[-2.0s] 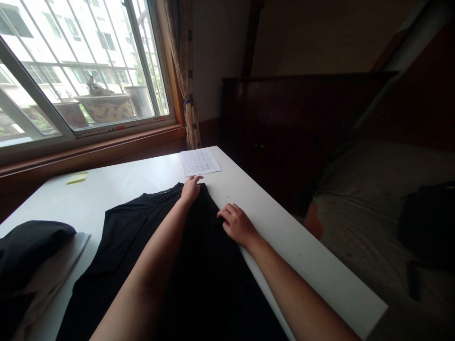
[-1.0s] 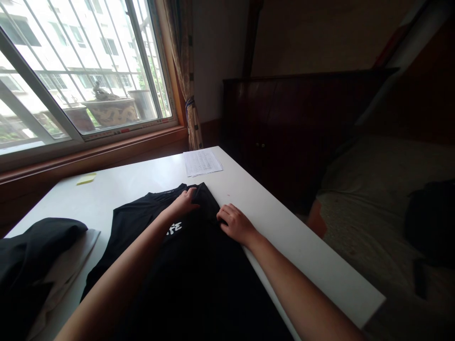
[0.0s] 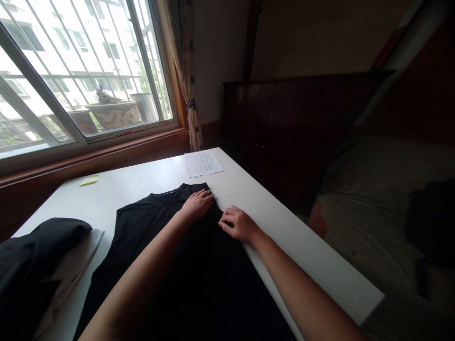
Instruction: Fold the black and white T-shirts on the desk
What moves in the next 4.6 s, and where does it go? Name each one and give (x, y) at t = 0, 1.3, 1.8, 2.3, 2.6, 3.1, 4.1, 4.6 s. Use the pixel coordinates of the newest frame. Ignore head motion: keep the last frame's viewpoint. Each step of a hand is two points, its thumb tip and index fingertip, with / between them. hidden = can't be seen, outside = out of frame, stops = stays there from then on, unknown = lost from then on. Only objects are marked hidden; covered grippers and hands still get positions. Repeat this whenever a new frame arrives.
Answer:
left hand: (210, 202)/(214, 196) (197, 188)/(198, 179) (197, 191)/(198, 182) (196, 186)/(195, 180) (201, 190)/(195, 179) (201, 191)/(198, 179) (206, 194)/(212, 190) (208, 199)/(212, 190)
right hand: (220, 223)/(220, 225) (231, 214)/(229, 215) (225, 219)/(218, 220) (220, 221)/(219, 220) (225, 212)/(225, 214) (226, 218)/(223, 218) (220, 224)/(216, 222) (235, 213)/(230, 212)

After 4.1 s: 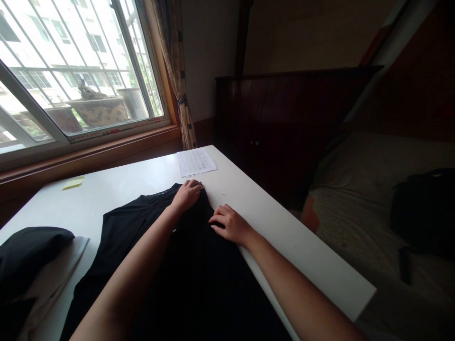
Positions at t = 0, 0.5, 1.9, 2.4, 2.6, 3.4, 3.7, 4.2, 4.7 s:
black T-shirt with white LIFE print: (171, 267) (172, 267) (178, 272) (183, 270) stops
left hand: (199, 194)/(206, 189) (201, 199)/(206, 189) (201, 209)/(206, 197) (197, 221)/(200, 209) (206, 210)/(208, 198) (210, 202)/(208, 191) (208, 199)/(205, 188) (204, 199)/(203, 187) (203, 200)/(204, 189)
right hand: (215, 225)/(210, 223) (230, 213)/(224, 212) (220, 196)/(219, 195) (221, 186)/(228, 184) (224, 189)/(229, 182) (227, 194)/(231, 184) (232, 191)/(236, 184) (229, 186)/(234, 180) (218, 177)/(218, 171)

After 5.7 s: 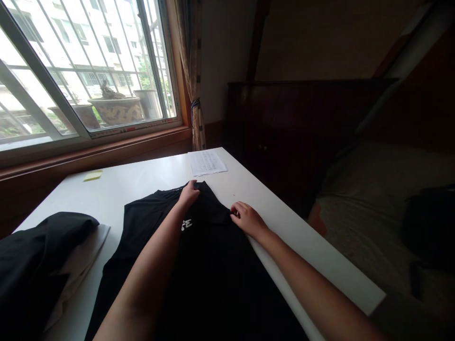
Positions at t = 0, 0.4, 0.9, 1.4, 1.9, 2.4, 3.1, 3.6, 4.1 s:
black T-shirt with white LIFE print: (189, 261) (189, 259) (189, 260) (189, 261) (190, 261) (195, 266) (193, 272) (192, 278) (191, 290)
left hand: (198, 192)/(197, 181) (212, 192)/(214, 188) (209, 192)/(208, 183) (218, 202)/(217, 191) (215, 199)/(218, 191) (214, 211)/(214, 198) (146, 244)/(141, 227) (143, 280)/(143, 253) (126, 322)/(128, 286)
right hand: (234, 215)/(231, 214) (240, 214)/(237, 214) (241, 216)/(237, 217) (232, 224)/(227, 225) (235, 220)/(229, 221) (233, 220)/(231, 222) (232, 221)/(228, 224) (223, 238)/(215, 219) (238, 255)/(229, 231)

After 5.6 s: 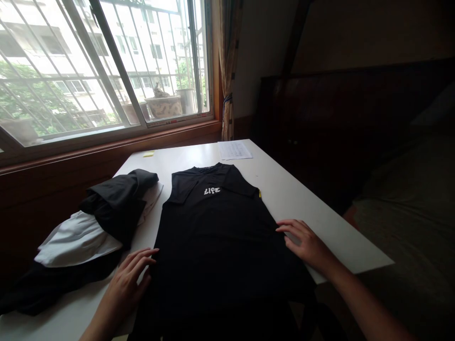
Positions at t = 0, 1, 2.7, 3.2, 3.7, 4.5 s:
black T-shirt with white LIFE print: (215, 237) (215, 237) (209, 229) (211, 231) (223, 224) (235, 214)
left hand: (150, 272)/(156, 266) (152, 271)/(156, 267) (248, 284)/(245, 289) unknown
right hand: (287, 238)/(278, 234) (277, 249)/(274, 256) (237, 178)/(238, 173) (234, 170)/(232, 169) (256, 169)/(251, 167) (301, 183)/(298, 181)

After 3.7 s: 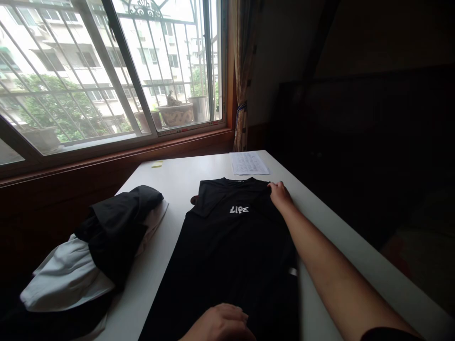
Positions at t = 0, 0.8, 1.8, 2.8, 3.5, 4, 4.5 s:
black T-shirt with white LIFE print: (233, 251) (249, 248) (241, 242) (245, 242) (246, 246) (241, 261) (232, 271)
right hand: (274, 190)/(268, 186) (335, 214)/(329, 209) (342, 222)/(335, 215) (361, 255)/(356, 247) (365, 257)/(358, 249) (367, 259)/(360, 255) (345, 266)/(334, 260)

